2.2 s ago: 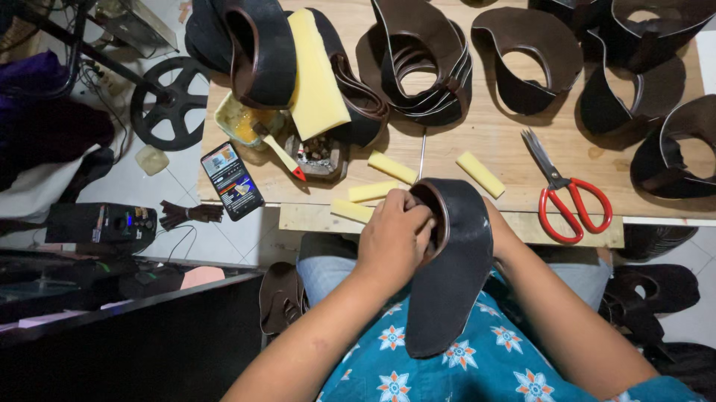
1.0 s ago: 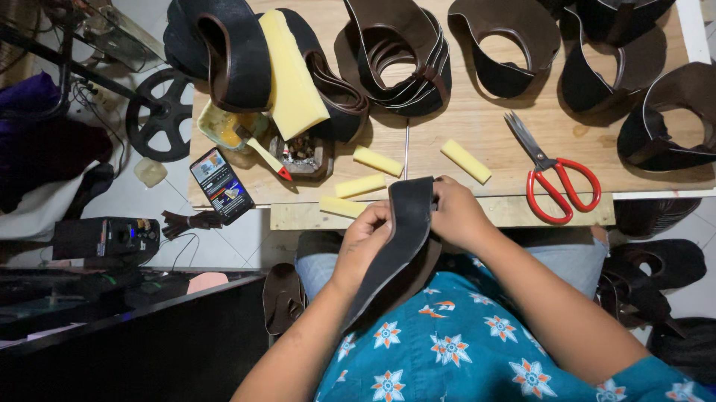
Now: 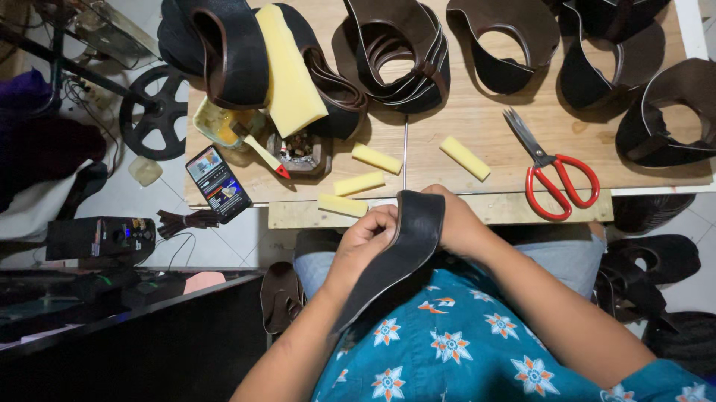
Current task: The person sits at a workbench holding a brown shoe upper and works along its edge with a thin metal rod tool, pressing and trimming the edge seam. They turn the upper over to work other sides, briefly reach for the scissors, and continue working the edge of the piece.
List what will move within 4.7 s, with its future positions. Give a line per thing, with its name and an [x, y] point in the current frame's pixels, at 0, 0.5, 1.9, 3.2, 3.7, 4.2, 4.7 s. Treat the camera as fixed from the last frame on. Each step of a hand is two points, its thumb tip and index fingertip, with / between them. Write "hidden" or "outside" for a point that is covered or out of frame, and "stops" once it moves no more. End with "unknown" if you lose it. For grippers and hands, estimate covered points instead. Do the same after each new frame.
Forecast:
black and brown leather shoe upper: [394, 255] [334, 250] [382, 271] [367, 304] [339, 255] [370, 246] [344, 232]
left hand: [397, 232]/[397, 235] [382, 214]/[393, 207] [405, 242]/[411, 241] [392, 230]/[396, 221] [404, 237]/[414, 218] [403, 236]/[416, 225] [404, 236]/[416, 215]
right hand: [407, 224]/[413, 208] [394, 239]/[406, 210] [406, 233]/[418, 227] [407, 236]/[422, 229] [400, 239]/[399, 222] [409, 228]/[427, 227] [409, 225]/[416, 203]

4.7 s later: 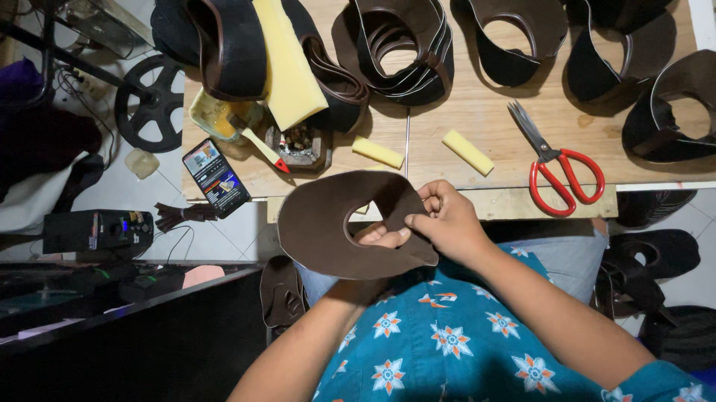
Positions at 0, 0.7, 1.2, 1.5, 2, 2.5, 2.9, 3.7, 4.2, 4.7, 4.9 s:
black and brown leather shoe upper: [345, 227] [333, 249] [328, 244] [337, 277] [400, 243] [390, 250] [380, 246] [353, 247] [321, 265] [316, 281] [315, 284]
thin metal rod tool: [408, 143] [408, 143] [408, 143] [408, 143] [408, 143] [408, 143] [412, 145] [413, 144] [427, 151] [445, 225] [415, 261]
left hand: [406, 232]/[418, 210] [396, 227]/[409, 213] [379, 206]/[386, 191] [369, 254]/[355, 221] [366, 207]/[357, 188] [357, 191]/[348, 183] [336, 181]/[330, 172] [335, 186]/[333, 169] [323, 181]/[332, 184] [336, 202]/[341, 189] [340, 199]/[345, 184]
right hand: [410, 220]/[418, 198] [476, 234]/[507, 156] [585, 276]/[631, 208] unknown

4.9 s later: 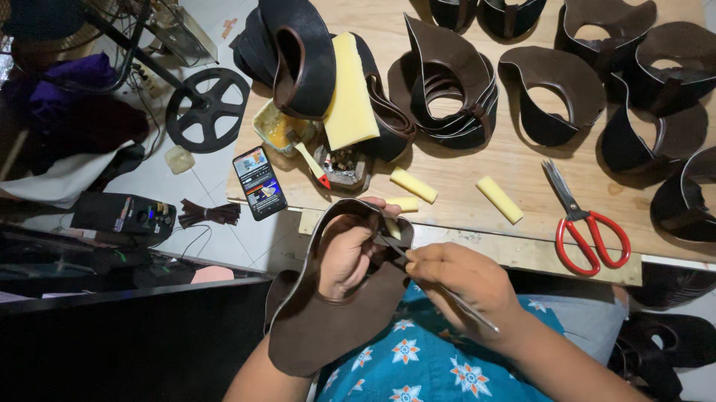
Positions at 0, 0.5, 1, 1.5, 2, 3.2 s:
black and brown leather shoe upper: [339, 296] [344, 298] [346, 301] [350, 304] [410, 278] [408, 290]
thin metal rod tool: [444, 288] [473, 267] [432, 288] [454, 281] [440, 207] [451, 218]
left hand: [376, 220]/[384, 207] [379, 220]/[385, 209] [377, 224]/[382, 217] [382, 222]/[388, 220] [398, 222]/[390, 212] [418, 233]/[418, 223]
right hand: [420, 284]/[415, 266] [444, 268]/[443, 255] [418, 293]/[421, 277] [425, 276]/[425, 265] [431, 239]/[438, 226] [433, 239]/[432, 238]

